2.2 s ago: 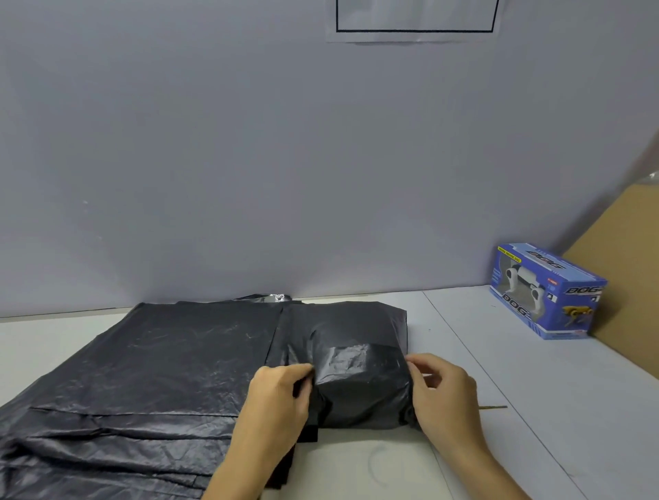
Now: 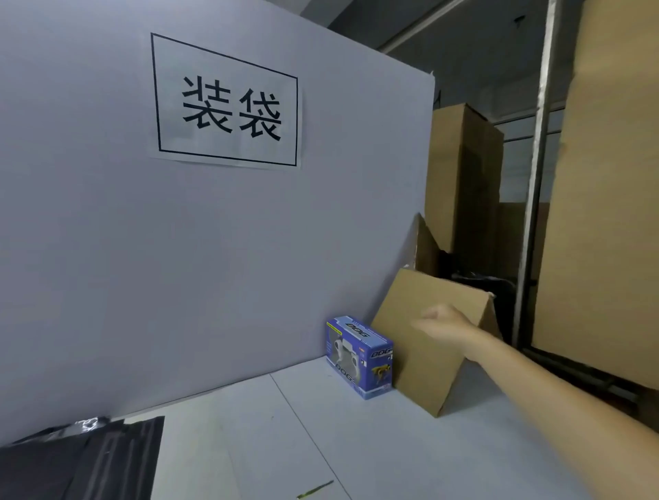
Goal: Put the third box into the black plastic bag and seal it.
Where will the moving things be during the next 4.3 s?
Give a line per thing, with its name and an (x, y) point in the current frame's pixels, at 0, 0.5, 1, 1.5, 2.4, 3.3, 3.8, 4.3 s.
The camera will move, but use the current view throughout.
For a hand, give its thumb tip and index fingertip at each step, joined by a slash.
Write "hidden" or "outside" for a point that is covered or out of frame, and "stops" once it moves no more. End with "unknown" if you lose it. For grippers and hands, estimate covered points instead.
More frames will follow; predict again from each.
blue robot dog toy box: (358, 356) (358, 356) (332, 360) (302, 366) outside (233, 463) outside outside
black plastic mailer bag: (67, 469) (67, 469) (67, 469) (67, 469) (67, 469) outside outside outside

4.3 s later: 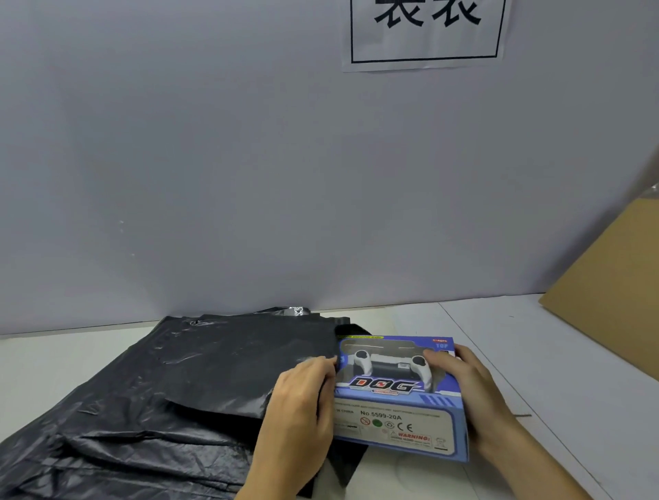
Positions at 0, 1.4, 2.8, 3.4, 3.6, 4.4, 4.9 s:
blue robot dog toy box: (399, 396) (382, 400) (407, 388) (441, 371) (433, 365) (381, 385) (389, 366)
black plastic mailer bag: (257, 371) (273, 366) (298, 359) (345, 323) (348, 310) (289, 326) (296, 337)
left hand: (329, 379)/(341, 373) (369, 401)/(367, 355) (372, 448)/(366, 361) (385, 410)/(402, 340) (333, 351)/(331, 342) (327, 356)/(328, 353) (328, 357)/(336, 353)
right hand: (423, 353)/(425, 354) (404, 359)/(412, 361) (430, 345)/(424, 355) (449, 337)/(459, 336) (448, 335)/(456, 334) (398, 366)/(396, 356) (372, 373)/(383, 348)

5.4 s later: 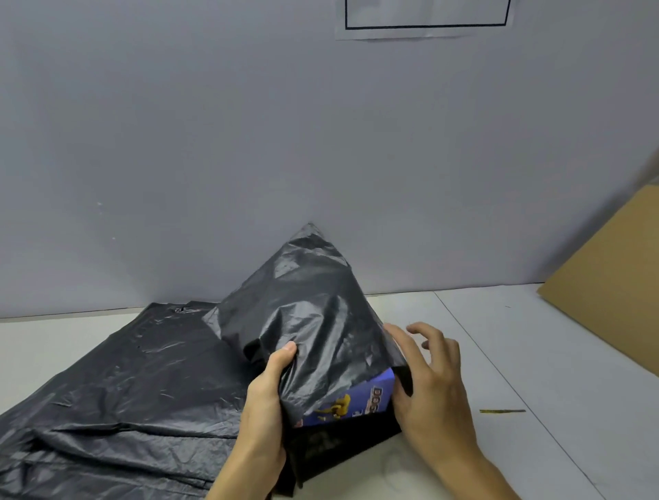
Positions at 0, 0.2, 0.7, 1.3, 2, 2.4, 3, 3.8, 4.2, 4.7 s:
blue robot dog toy box: (348, 404) (355, 420) (366, 417) (370, 411) (365, 387) (359, 389) hidden hidden hidden hidden
black plastic mailer bag: (307, 330) (324, 350) (328, 348) (347, 346) (347, 343) (345, 354) (355, 360) (349, 363) (351, 361) (355, 368)
left hand: (301, 347)/(313, 341) (307, 348)/(321, 371) (370, 434)/(349, 367) (358, 418)/(338, 372) (356, 399)/(329, 341) (333, 391)/(328, 346) (300, 389)/(320, 370) (290, 413)/(312, 376) (301, 398)/(325, 381) (262, 422)/(316, 413)
right hand: (383, 375)/(386, 327) (401, 381)/(388, 353) (386, 377)/(390, 354) (385, 388)/(386, 376) (407, 377)/(396, 364) (377, 390)/(387, 351) (418, 389)/(416, 382) (407, 393)/(400, 376) (407, 399)/(397, 413) (461, 400)/(421, 398)

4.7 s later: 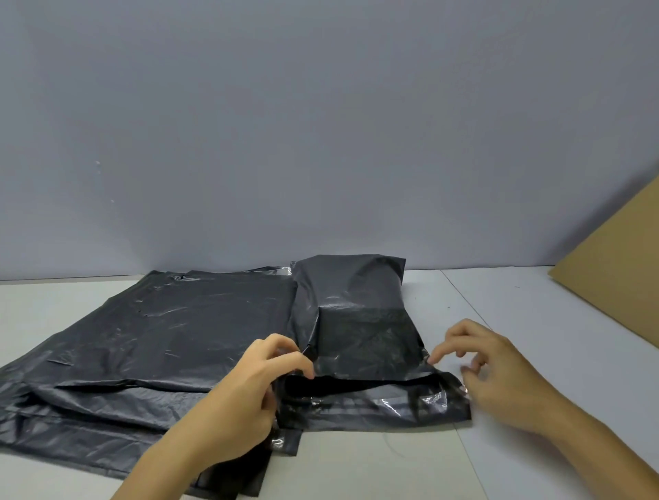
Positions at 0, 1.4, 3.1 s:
black plastic mailer bag: (360, 335) (374, 340) (371, 307)
left hand: (262, 385)/(318, 377) (296, 311)/(301, 337) (349, 326)/(345, 296)
right hand: (468, 373)/(428, 368) (456, 325)/(437, 322) (420, 334)/(411, 307)

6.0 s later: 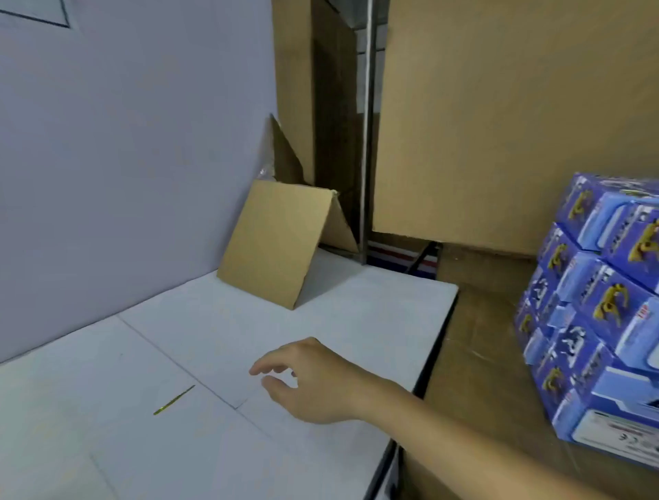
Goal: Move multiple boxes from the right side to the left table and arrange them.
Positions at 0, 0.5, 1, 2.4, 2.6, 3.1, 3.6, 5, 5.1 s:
blue robot dog toy box: (636, 242) (636, 242) (636, 242) (495, 198) (402, 180) (242, 247) (260, 318) (214, 287) (213, 285)
blue robot dog toy box: (623, 312) (623, 312) (623, 312) (531, 304) (430, 282) (178, 278) (182, 335) (154, 298) (159, 298)

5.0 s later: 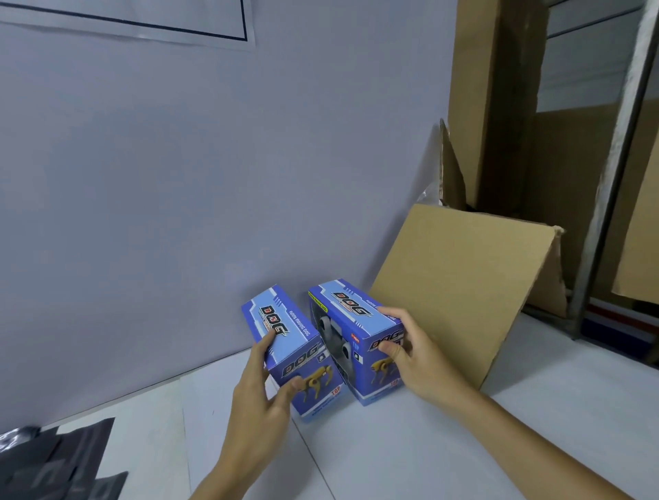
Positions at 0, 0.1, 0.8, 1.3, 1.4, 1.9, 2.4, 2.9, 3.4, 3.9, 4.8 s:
blue robot dog toy box: (292, 350) (298, 350) (299, 335) stops
blue robot dog toy box: hidden hidden hidden hidden hidden hidden hidden hidden hidden (160, 396) (219, 436)
left hand: (296, 376)/(281, 330) (300, 372)/(292, 327) (344, 426)/(342, 393) unknown
right hand: (383, 341)/(374, 316) (379, 338)/(371, 314) (513, 381)/(488, 342) unknown

